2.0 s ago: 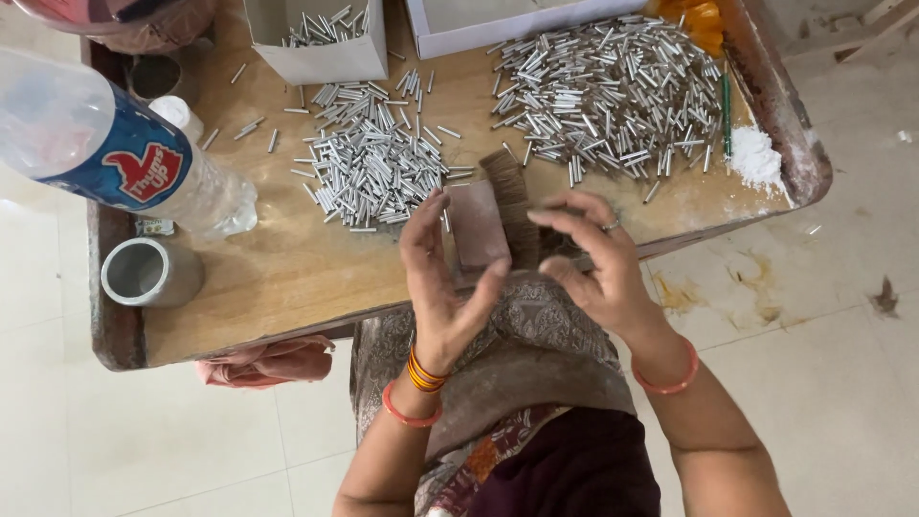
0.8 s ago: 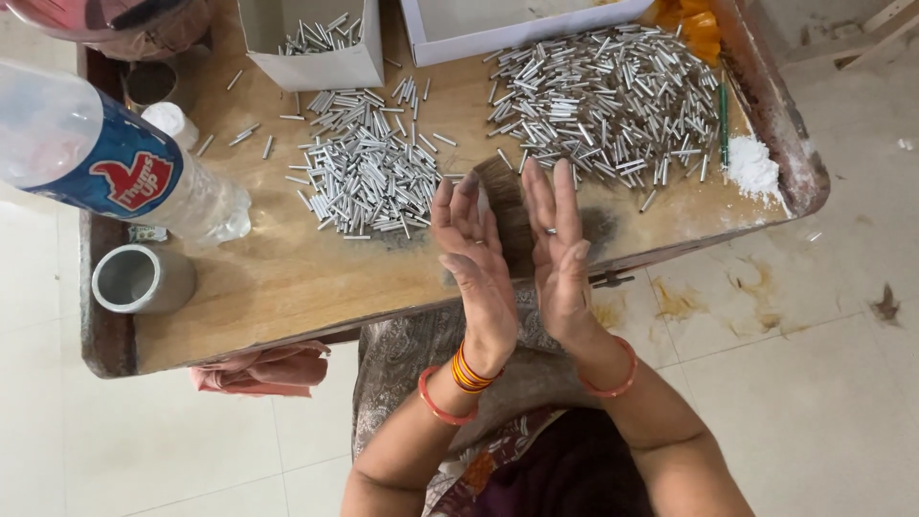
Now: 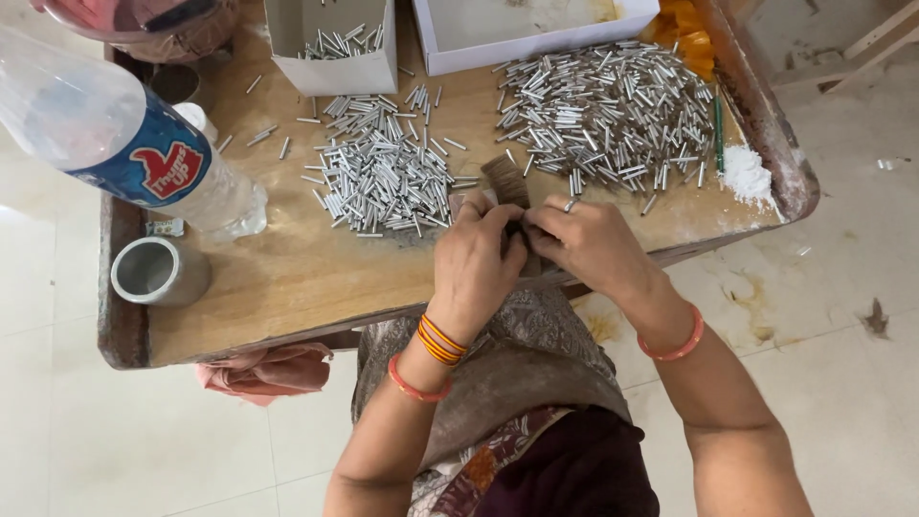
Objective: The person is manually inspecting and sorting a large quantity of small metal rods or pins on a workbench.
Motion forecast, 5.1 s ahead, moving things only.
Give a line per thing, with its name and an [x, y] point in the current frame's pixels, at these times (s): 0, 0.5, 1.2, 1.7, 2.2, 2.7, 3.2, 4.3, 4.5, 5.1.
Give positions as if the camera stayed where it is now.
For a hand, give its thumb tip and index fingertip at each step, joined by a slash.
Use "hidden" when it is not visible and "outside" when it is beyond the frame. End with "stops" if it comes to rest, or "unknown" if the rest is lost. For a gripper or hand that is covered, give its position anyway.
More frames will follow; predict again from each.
thin tuft of brown bristles: hidden [551, 237] [536, 269] [514, 303] [546, 262] [559, 258] [530, 309] hidden hidden hidden
left hand: [517, 239]/[515, 210] [513, 240]/[507, 219] [532, 305]/[512, 257] [507, 306]/[486, 266] [394, 238]/[387, 226] [408, 244]/[406, 238] [507, 321]/[459, 284] [495, 321]/[439, 298] [491, 320]/[439, 297] [488, 313]/[451, 296]
right hand: [533, 234]/[533, 221] [566, 242]/[569, 231] [559, 291]/[564, 275] [523, 323]/[527, 302] [566, 240]/[566, 238] [575, 245]/[576, 240] [532, 309]/[531, 303] [513, 327]/[511, 312] [515, 335]/[507, 301] [525, 304]/[516, 296]

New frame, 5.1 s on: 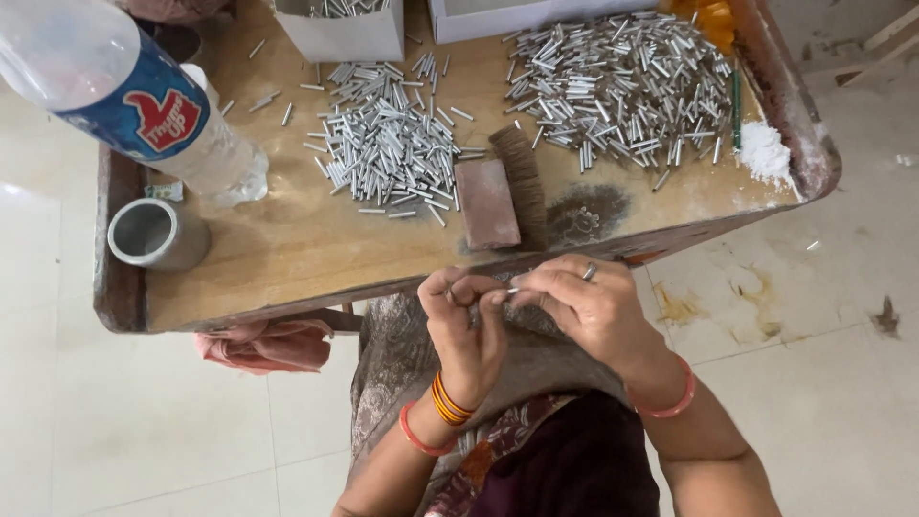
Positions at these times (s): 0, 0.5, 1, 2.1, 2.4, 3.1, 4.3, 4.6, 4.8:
small silver metal tube: hidden hidden hidden hidden hidden [423, 221] [527, 281] [517, 283] [508, 288]
thin tuft of brown bristles: hidden hidden hidden [541, 246] [562, 267] [563, 237] hidden hidden hidden
left hand: [497, 289]/[461, 270] [536, 246]/[496, 187] [531, 211]/[530, 179] [509, 275]/[501, 255] [548, 274]/[516, 223] [424, 222]/[420, 211] [512, 283]/[463, 256] [502, 282]/[455, 260] [501, 287]/[450, 262]
right hand: [535, 281]/[526, 272] [603, 207]/[599, 130] [545, 210]/[546, 194] [581, 246]/[589, 240] [560, 282]/[564, 273] [586, 219]/[585, 218] [543, 278]/[547, 268] [530, 290]/[531, 276] [525, 296]/[521, 281]

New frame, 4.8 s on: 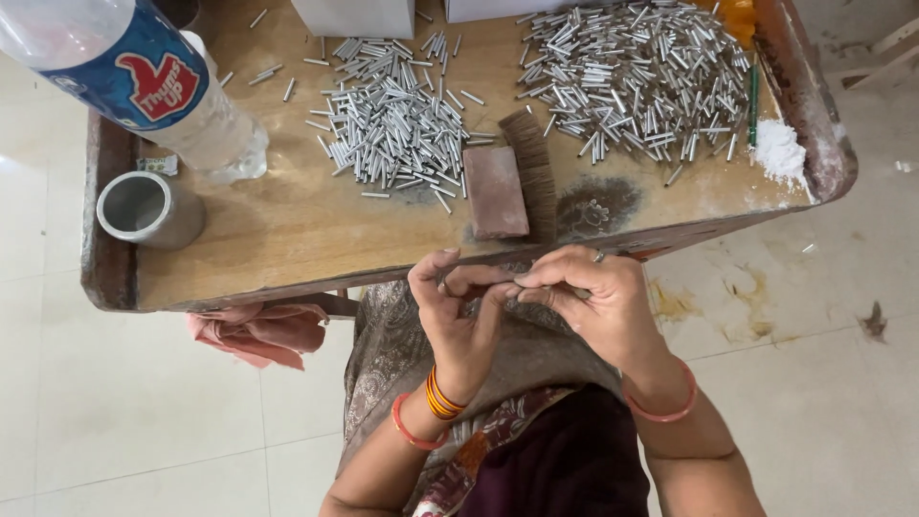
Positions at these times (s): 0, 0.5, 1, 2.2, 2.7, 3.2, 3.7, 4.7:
thin tuft of brown bristles: hidden hidden hidden hidden [573, 250] [576, 278] [534, 285] [553, 275]
left hand: [506, 284]/[457, 257] [508, 293]/[455, 259] [546, 254]/[502, 191] [547, 213]/[543, 194] [546, 247]/[520, 208] [567, 289]/[531, 231] [528, 289]/[508, 249] [528, 284]/[498, 246]
right hand: [531, 295]/[529, 280] [531, 299]/[527, 286] [605, 194]/[643, 134] [557, 220]/[565, 202] [599, 249]/[607, 219] [575, 293]/[582, 283] [550, 286]/[548, 280] [560, 275]/[559, 270]

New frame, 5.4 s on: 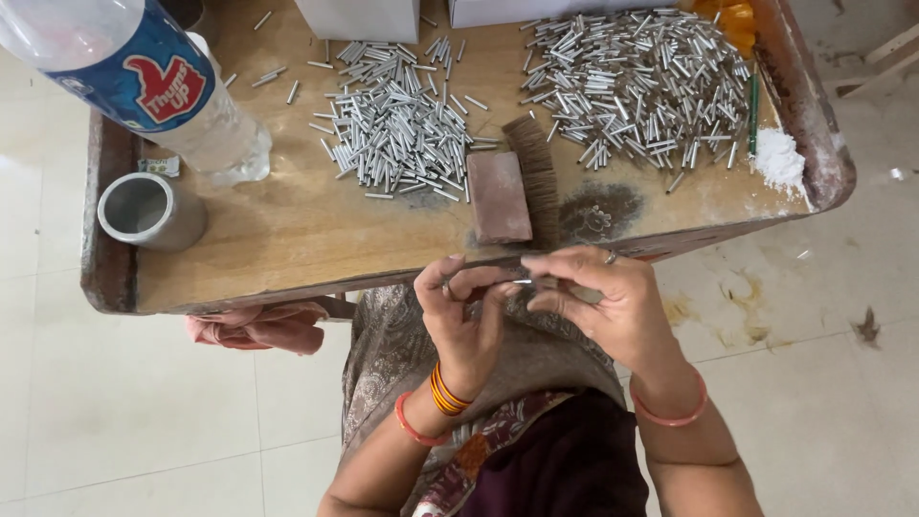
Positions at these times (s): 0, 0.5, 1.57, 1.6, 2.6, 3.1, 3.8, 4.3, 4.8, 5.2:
thin tuft of brown bristles: hidden hidden hidden hidden [585, 242] [576, 257] [535, 289] [573, 240] [554, 277] hidden
left hand: [506, 282]/[460, 262] [508, 299]/[449, 260] [539, 243]/[522, 195] [532, 239]/[522, 198] [552, 255]/[552, 188] [560, 284]/[541, 237] [531, 293]/[511, 249] [454, 199]/[442, 195] [532, 287]/[517, 248] [531, 292]/[474, 244]
right hand: [531, 310]/[532, 257] [524, 308]/[523, 288] [585, 222]/[590, 186] [572, 225]/[573, 204] [607, 246]/[614, 232] [594, 274]/[599, 262] [546, 295]/[552, 286] [594, 222]/[595, 217] [564, 281]/[563, 273] [554, 284]/[556, 277]

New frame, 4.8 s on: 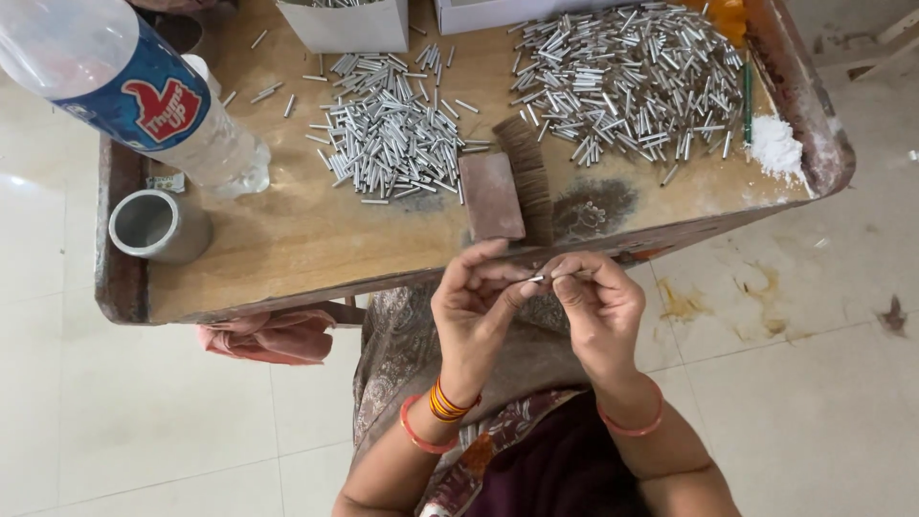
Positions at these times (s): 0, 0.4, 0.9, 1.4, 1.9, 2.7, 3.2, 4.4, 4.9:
small silver metal tube: [536, 280] [535, 284] [521, 287] [520, 298] [514, 297] hidden hidden hidden hidden
thin tuft of brown bristles: hidden hidden hidden hidden hidden hidden hidden [558, 260] [583, 283]
left hand: [528, 287]/[511, 249] [527, 292]/[468, 246] [505, 284]/[453, 262] [515, 301]/[455, 261] [513, 296]/[457, 257] [532, 258]/[519, 197] [526, 238]/[526, 202] [534, 287]/[514, 254] [566, 292]/[532, 239]
right hand: [560, 280]/[558, 272] [549, 283]/[552, 276] [533, 299]/[536, 280] [535, 301]/[534, 288] [523, 306]/[521, 291] [599, 215]/[602, 163] [561, 241]/[560, 218] [601, 254]/[602, 233] [574, 303]/[577, 296]

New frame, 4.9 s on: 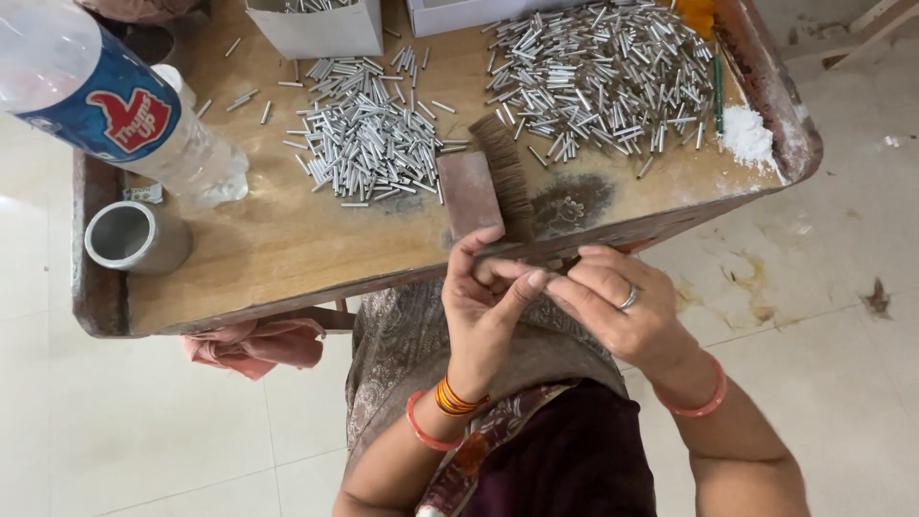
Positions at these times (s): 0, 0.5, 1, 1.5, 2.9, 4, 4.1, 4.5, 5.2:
small silver metal tube: hidden hidden hidden [515, 281] [501, 284] [490, 293] [488, 291] hidden hidden
thin tuft of brown bristles: [553, 269] [510, 276] [550, 230] [529, 276] hidden hidden hidden hidden hidden
left hand: [538, 279]/[502, 229] [501, 287]/[484, 250] [423, 199]/[412, 195] [509, 287]/[478, 250] [484, 285]/[432, 273] [478, 293]/[424, 263] [477, 291]/[428, 259] [507, 253]/[454, 198] [508, 238]/[509, 202]
right hand: [544, 289]/[546, 281] [530, 271]/[533, 266] [567, 205]/[568, 201] [536, 273]/[534, 270] [512, 297]/[508, 262] [490, 304]/[488, 278] [494, 301]/[498, 275] [556, 203]/[581, 150] [530, 233]/[522, 209]

